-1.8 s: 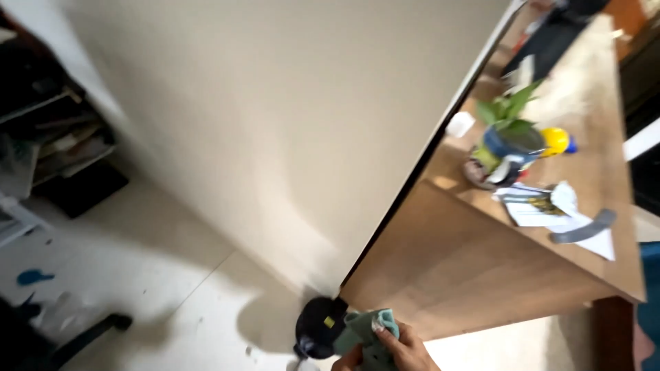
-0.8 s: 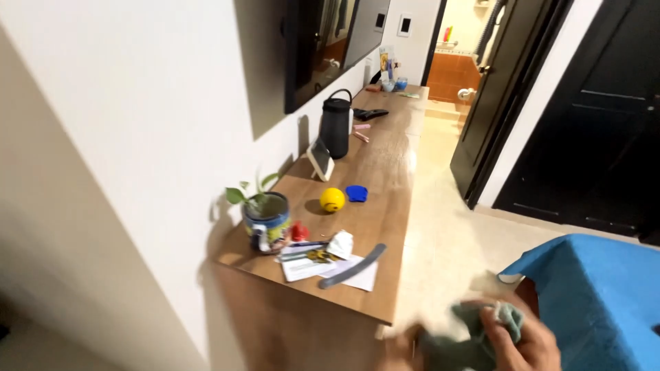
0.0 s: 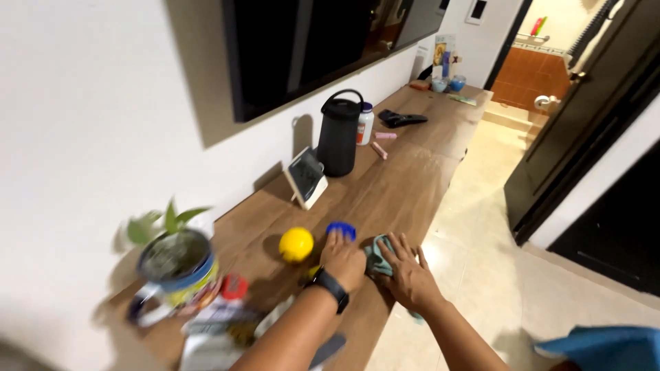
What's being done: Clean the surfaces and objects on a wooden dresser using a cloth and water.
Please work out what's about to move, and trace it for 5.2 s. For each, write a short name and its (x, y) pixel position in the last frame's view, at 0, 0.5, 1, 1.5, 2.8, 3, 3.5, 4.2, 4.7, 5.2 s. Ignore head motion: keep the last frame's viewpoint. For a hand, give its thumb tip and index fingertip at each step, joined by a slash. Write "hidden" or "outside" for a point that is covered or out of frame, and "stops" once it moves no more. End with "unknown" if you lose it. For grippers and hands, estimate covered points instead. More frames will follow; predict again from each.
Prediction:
teal cleaning cloth: (381, 258) (398, 187) (381, 197) (421, 146) (458, 109) (458, 100) (456, 100) (462, 121) (434, 130) (445, 116)
colorful printed card: (462, 99) (462, 99) (462, 99) (462, 99) (440, 103) (433, 107) (432, 107) (400, 103) stops
small flat blue object: (341, 231) (333, 204) (387, 189) stops
left hand: (358, 259)/(355, 251) (355, 237)/(344, 224) (428, 204)/(399, 181) (464, 150)/(444, 136) (471, 104)/(445, 99) (463, 110)/(441, 109) (457, 108)/(443, 107) (473, 120)/(456, 115) (472, 133)/(453, 122) (462, 133)/(443, 120)
right hand: (378, 275)/(381, 240) (396, 203)/(397, 178) (386, 221)/(380, 187) (430, 169)/(427, 146) (462, 115)/(456, 102) (461, 106)/(457, 94) (459, 104)/(459, 93) (460, 144)/(459, 125) (446, 152)/(439, 132) (448, 120)/(444, 108)

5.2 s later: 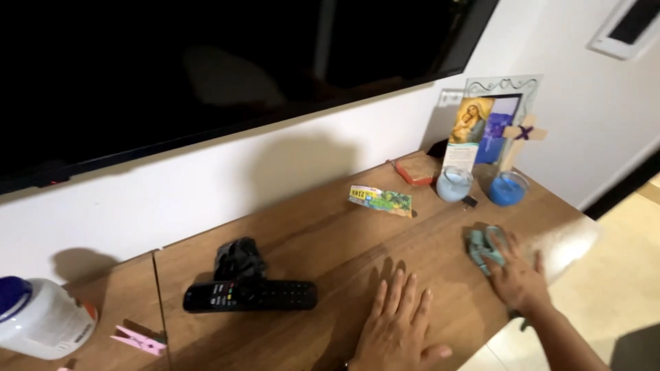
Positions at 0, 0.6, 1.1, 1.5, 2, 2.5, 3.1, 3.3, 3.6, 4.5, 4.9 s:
teal cleaning cloth: (486, 247) (383, 295) outside outside outside outside outside outside outside outside outside
left hand: (447, 350)/(423, 289) outside/(377, 321) outside outside outside outside outside outside outside outside outside
right hand: (487, 259)/(494, 231) (395, 321)/(388, 280) outside outside outside outside outside outside outside outside outside

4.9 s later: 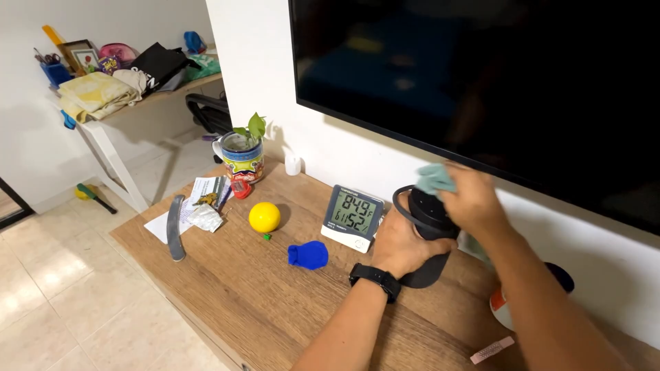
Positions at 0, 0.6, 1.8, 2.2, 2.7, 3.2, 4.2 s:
teal cleaning cloth: (437, 180) (455, 225) (292, 266) (311, 280) (386, 301) (389, 280) (171, 346)
digital thermometer display: (353, 217) (353, 217) (311, 235) (316, 244) (356, 210) (361, 203) hidden
black speaker with handle: (427, 239) (427, 236) (442, 229) (442, 229) (442, 229) (442, 229) hidden
left hand: (455, 249)/(426, 203) (449, 251)/(421, 201) (275, 245)/(292, 228) (280, 241)/(301, 232) (330, 189)/(339, 191) (341, 182)/(348, 180) outside
right hand: (441, 188)/(434, 171) (463, 236)/(440, 220) (302, 272)/(288, 229) (332, 289)/(305, 254) (391, 317)/(386, 289) (368, 284)/(354, 251) (175, 332)/(166, 331)

